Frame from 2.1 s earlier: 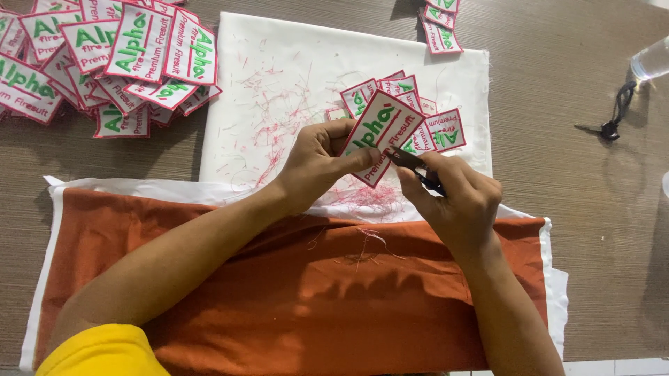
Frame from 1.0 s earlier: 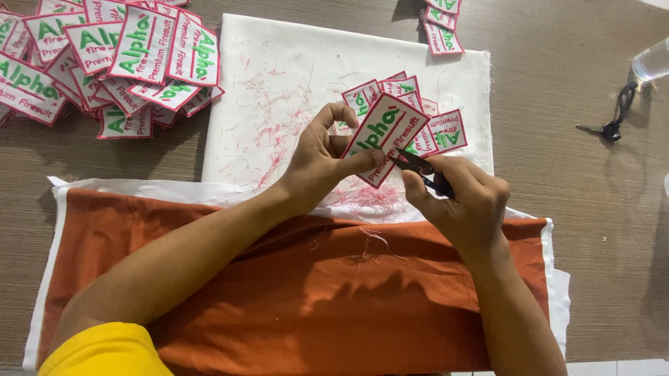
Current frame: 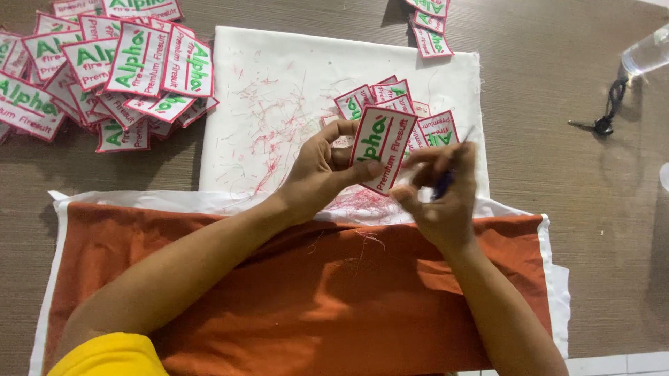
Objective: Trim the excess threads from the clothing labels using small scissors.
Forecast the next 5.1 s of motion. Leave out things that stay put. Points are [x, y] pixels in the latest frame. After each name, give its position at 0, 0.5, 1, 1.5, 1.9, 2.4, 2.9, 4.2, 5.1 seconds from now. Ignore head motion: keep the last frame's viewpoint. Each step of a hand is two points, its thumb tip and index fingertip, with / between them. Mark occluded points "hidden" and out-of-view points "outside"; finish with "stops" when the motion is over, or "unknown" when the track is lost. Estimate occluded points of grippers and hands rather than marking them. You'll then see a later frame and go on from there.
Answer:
small black thread snips: [447, 172] [452, 154] [432, 156] [426, 160] [429, 147] [417, 156] [403, 158] [409, 190] [409, 173]
red-bordered Alpha clothing label: [382, 149] [387, 155] [381, 141] [378, 139] [374, 132] [377, 138] [378, 152] [375, 172] [374, 173]
left hand: [383, 170]/[372, 134] [389, 170]/[392, 155] [380, 153]/[388, 142] [364, 143]/[380, 135] [359, 141]/[374, 128] [368, 144]/[376, 133] [373, 150]/[378, 143] [367, 159]/[373, 145] [373, 153]/[375, 151]
right hand: [394, 185]/[436, 170] [405, 152]/[434, 161] [383, 176]/[414, 172] [381, 179]/[408, 175] [434, 155]/[422, 158] [393, 160]/[421, 133] [387, 164]/[410, 148] [369, 208]/[410, 172] [386, 168]/[406, 169]

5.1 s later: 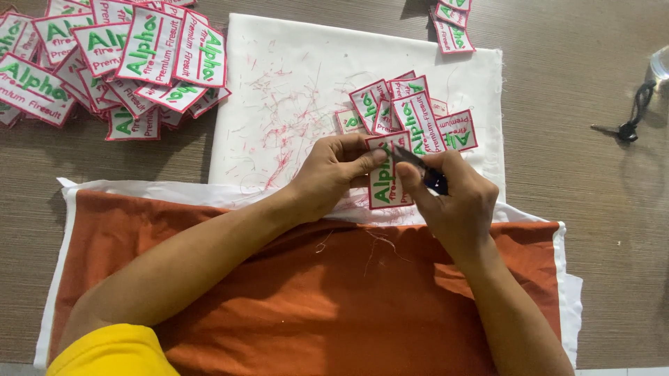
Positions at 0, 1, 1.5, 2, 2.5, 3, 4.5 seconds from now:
small black thread snips: [426, 172] [418, 166] [414, 163] [418, 166] [428, 170] [423, 172] [440, 154]
red-bordered Alpha clothing label: [390, 170] [398, 168] [395, 154] [397, 158] [400, 164] [398, 172] [386, 172]
left hand: [391, 150]/[392, 148] [390, 158]/[393, 144] [378, 148]/[383, 133] [380, 149]/[385, 134] [387, 152]/[394, 138] [386, 151]/[391, 142] [385, 146]/[397, 145]
right hand: [403, 165]/[422, 168] [471, 146]/[458, 142] [398, 160]/[416, 152] [399, 161]/[419, 153] [410, 158]/[420, 158] [400, 165]/[413, 162] [428, 147]/[409, 159]

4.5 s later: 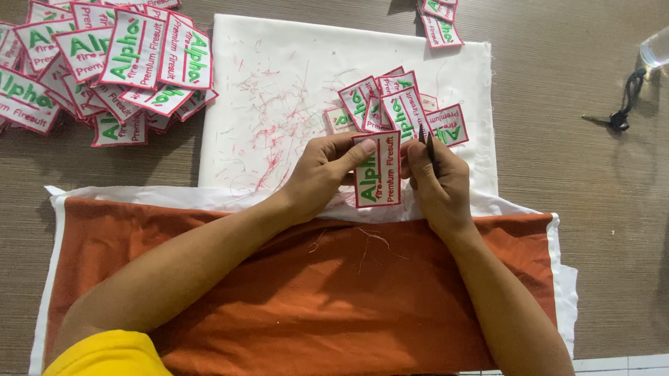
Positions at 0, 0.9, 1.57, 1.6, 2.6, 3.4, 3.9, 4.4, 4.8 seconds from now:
small black thread snips: [430, 149] [423, 160] [433, 169] [428, 168] [433, 167] [460, 156] [476, 149] stops
red-bordered Alpha clothing label: [376, 169] [371, 177] [368, 177] [368, 177] [368, 179] [372, 192] [403, 162] stops
left hand: [374, 142]/[386, 141] [378, 155]/[384, 128] [376, 157]/[375, 119] [376, 157]/[375, 119] [380, 161]/[378, 119] [389, 179]/[391, 125] [393, 201]/[400, 165] stops
right hand: [418, 143]/[399, 155] [401, 159]/[423, 145] [405, 162]/[423, 154] [400, 164]/[421, 155] [410, 162]/[423, 158] [440, 140]/[427, 147] [450, 134]/[439, 142] stops

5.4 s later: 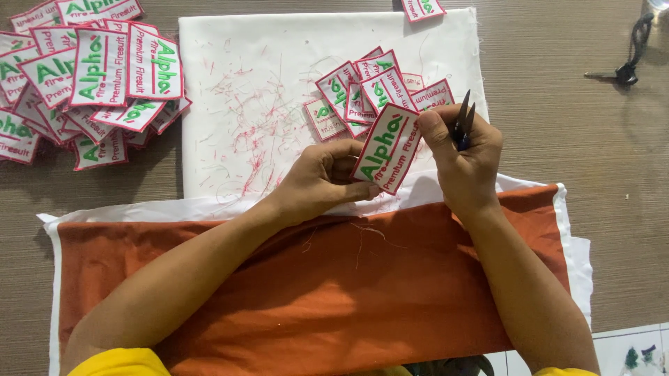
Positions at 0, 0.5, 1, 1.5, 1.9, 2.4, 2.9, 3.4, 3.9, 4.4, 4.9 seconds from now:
small black thread snips: [462, 123] [464, 124] [464, 123] [456, 123] [394, 145] [387, 148] [392, 152] [392, 152] [400, 155] [400, 145] [429, 113]
red-bordered Alpha clothing label: [388, 148] [387, 148] [389, 148] [385, 141] [356, 117] [356, 121] [354, 120] [357, 120] [359, 120] [356, 114] [201, 18]
left hand: [381, 192]/[385, 158] [379, 192]/[384, 158] [380, 192]/[384, 158] [371, 162]/[375, 153] [354, 137]/[357, 132] [353, 143]/[359, 138] [353, 139]/[358, 137] [357, 142]/[362, 138] [355, 145]/[362, 137] [353, 140]/[357, 127] [204, 55]/[201, 23]
right hand: [432, 113]/[424, 121] [434, 117]/[424, 121] [433, 114]/[427, 121] [444, 122]/[432, 115] [379, 148]/[395, 134] [377, 150]/[389, 138] [375, 150]/[386, 147] [373, 153]/[388, 146] [379, 150]/[391, 147] [381, 141]/[394, 144] [405, 103]/[417, 118]

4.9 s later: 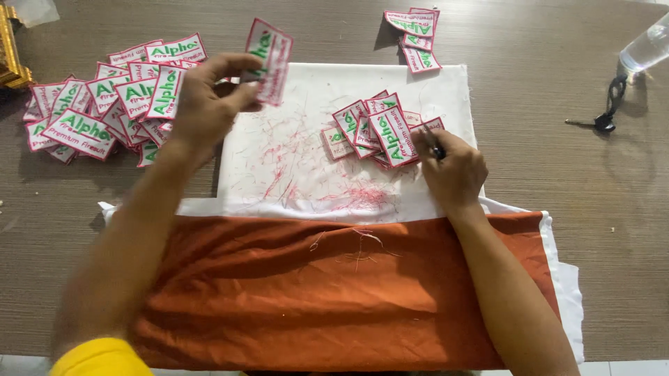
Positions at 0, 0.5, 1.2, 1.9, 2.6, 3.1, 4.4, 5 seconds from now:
small black thread snips: [434, 144] [426, 142] [408, 176] [392, 193] [409, 183] [406, 190] [403, 184] [422, 192]
red-bordered Alpha clothing label: [266, 62] [206, 104] stops
red-bordered Alpha clothing label: [393, 136] [393, 136] [365, 171] [365, 191] [366, 202] [363, 217] [377, 188] [375, 194]
left hand: [261, 87]/[263, 66] [208, 103]/[206, 73] [360, 165]/[363, 149] [352, 176]/[356, 173] [352, 182]/[364, 179] [375, 201]/[371, 178] [365, 188]/[370, 170] [361, 193]/[370, 174]
right hand: [413, 135]/[424, 148] [408, 139]/[422, 141] [387, 170]/[387, 185] [373, 189]/[385, 180] [394, 175]/[402, 172] [381, 182]/[385, 191] [390, 183]/[409, 169] [401, 184]/[413, 176]

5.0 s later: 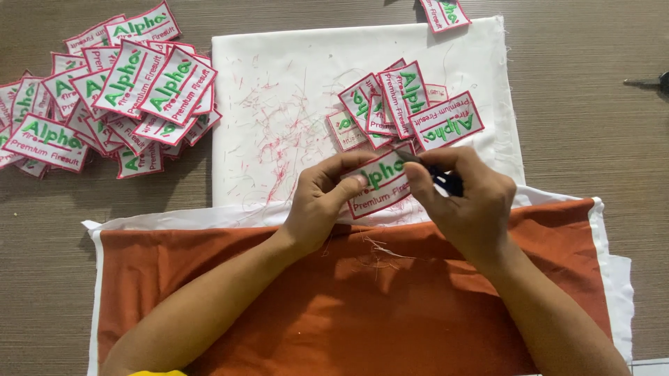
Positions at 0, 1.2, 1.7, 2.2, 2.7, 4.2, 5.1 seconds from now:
small black thread snips: [436, 174] [442, 168] [420, 158] [419, 174] [418, 176] [421, 177] [450, 161]
red-bordered Alpha clothing label: [380, 181] [391, 185] [381, 177] [381, 183] [380, 187] [383, 187] [393, 195]
left hand: [364, 178]/[373, 155] [365, 174]/[368, 139] [372, 168]/[373, 151] [372, 173]/[364, 135] [372, 173]/[366, 135] [376, 173]/[374, 149] [385, 180]/[384, 155]
right hand: [411, 166]/[424, 156] [399, 179]/[414, 147] [409, 164]/[422, 139] [403, 174]/[417, 157] [403, 177]/[419, 159] [397, 178]/[415, 164] [409, 171]/[416, 133]

